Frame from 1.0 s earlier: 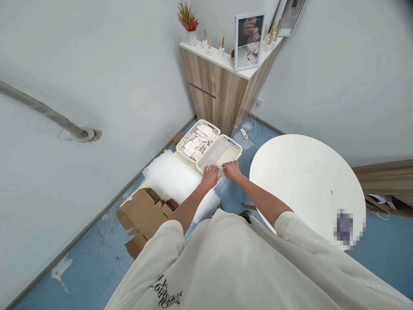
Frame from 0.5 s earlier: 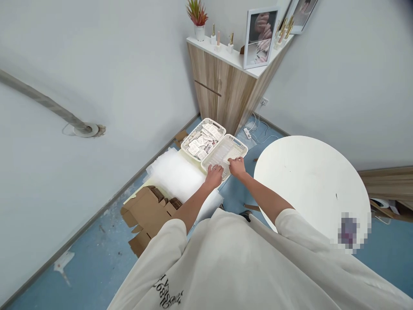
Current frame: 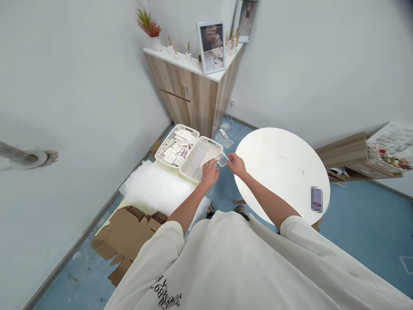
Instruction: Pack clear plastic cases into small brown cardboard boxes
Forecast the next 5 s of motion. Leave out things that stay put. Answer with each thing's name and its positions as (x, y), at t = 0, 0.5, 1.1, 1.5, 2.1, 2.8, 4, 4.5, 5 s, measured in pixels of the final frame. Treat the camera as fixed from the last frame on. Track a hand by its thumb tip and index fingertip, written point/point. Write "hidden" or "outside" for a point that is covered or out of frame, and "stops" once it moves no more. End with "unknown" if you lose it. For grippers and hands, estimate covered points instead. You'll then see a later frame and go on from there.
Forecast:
clear plastic hinged case: (222, 160) (265, 179) (285, 195) (286, 195) (288, 193) (288, 192) (288, 190) (287, 190) (284, 188)
left hand: (217, 170)/(219, 162) (259, 186)/(261, 178) (278, 203)/(276, 197) (278, 201)/(278, 197) (282, 194)/(281, 191) (282, 191)/(280, 190) (283, 190)/(281, 187) (283, 189)/(281, 186) (277, 196)/(275, 188)
right hand: (228, 161)/(228, 157) (270, 182)/(270, 180) (289, 202)/(288, 200) (291, 204)/(287, 199) (291, 198)/(288, 194) (292, 194)/(287, 195) (293, 191)/(289, 195) (291, 196)/(288, 195) (289, 193)/(287, 186)

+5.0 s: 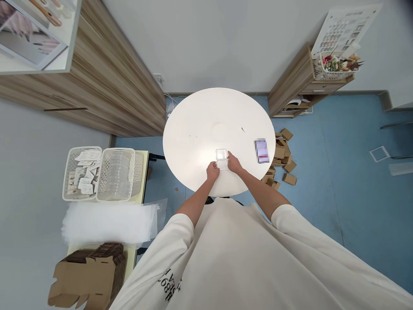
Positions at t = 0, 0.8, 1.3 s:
left hand: (218, 170)/(216, 162) (217, 171)/(216, 164) (199, 170)/(198, 164)
right hand: (229, 161)/(227, 154) (227, 168)/(225, 161) (215, 161)/(211, 158)

